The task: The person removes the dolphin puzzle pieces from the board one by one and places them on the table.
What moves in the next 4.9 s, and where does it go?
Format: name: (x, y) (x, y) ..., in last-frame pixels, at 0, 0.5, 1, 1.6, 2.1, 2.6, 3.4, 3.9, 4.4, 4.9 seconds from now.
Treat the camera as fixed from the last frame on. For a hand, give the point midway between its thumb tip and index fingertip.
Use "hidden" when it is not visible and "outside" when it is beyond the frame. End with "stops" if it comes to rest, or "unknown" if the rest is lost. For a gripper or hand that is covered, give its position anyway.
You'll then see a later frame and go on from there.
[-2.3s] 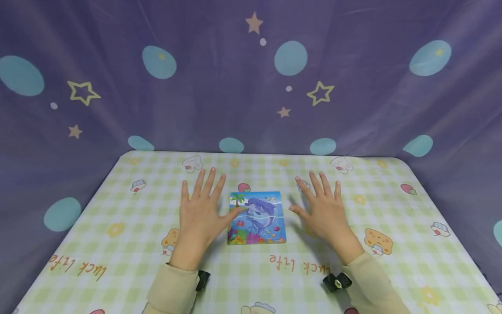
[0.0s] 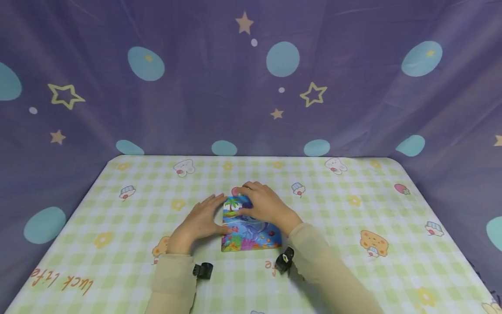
palm tree puzzle piece: (232, 206) (232, 205) (232, 205) (232, 205) (232, 205) (232, 205) (235, 202) (252, 193) (271, 186) (276, 183)
right hand: (229, 203) (227, 207) (228, 208) (228, 207) (228, 208) (228, 205) (232, 200) (247, 190) (266, 182) (272, 179)

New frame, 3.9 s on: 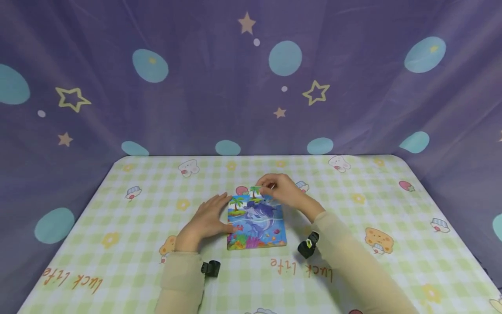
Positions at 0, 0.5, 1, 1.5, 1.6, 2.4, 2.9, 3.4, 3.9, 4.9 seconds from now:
palm tree puzzle piece: (256, 192) (275, 184) (280, 182) (286, 183) stops
right hand: (251, 189) (270, 181) (276, 178) (282, 179) (282, 179) (284, 178) (277, 179) (261, 185) (247, 193) (239, 209)

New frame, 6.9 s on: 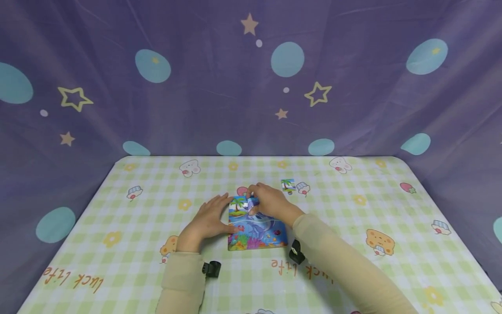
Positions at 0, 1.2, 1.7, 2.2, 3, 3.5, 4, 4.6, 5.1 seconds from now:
dolphin head puzzle piece: (253, 203) (254, 203) (254, 203) (255, 203) (270, 194) (287, 183) (302, 181) (308, 183) (309, 184)
right hand: (242, 207) (247, 201) (247, 201) (247, 202) (262, 189) (279, 180) (295, 177) (304, 182) (304, 181)

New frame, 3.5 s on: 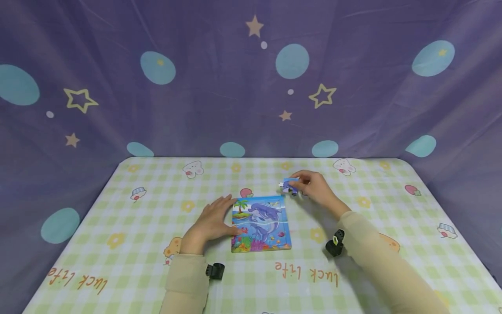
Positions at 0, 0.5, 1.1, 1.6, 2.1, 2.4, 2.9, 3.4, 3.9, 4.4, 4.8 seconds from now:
dolphin head puzzle piece: (291, 185) (306, 183) (312, 185) stops
right hand: (283, 182) (299, 179) (308, 184) (308, 183) (304, 182) (294, 187) (279, 197) (269, 203) (265, 208) stops

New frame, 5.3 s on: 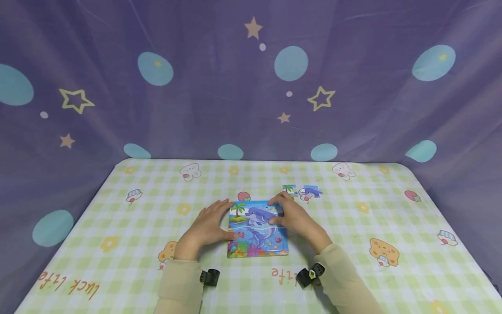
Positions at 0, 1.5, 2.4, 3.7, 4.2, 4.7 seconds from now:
sky and bird puzzle piece: (274, 208) (276, 206) (293, 196) (325, 184) (334, 187) (333, 191)
right hand: (262, 213) (268, 207) (285, 193) (321, 180) (330, 183) (332, 185)

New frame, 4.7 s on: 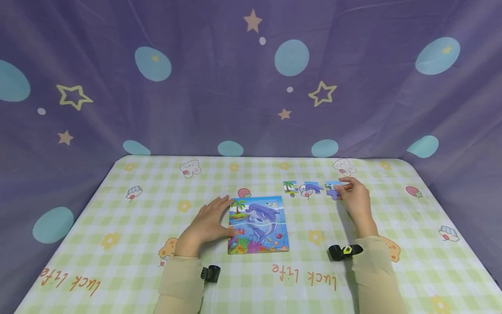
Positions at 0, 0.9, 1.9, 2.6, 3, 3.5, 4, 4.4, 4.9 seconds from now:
right hand: (333, 182) (333, 182) (304, 182) (281, 187) (270, 193) (251, 206) (240, 217) (239, 222) (237, 224)

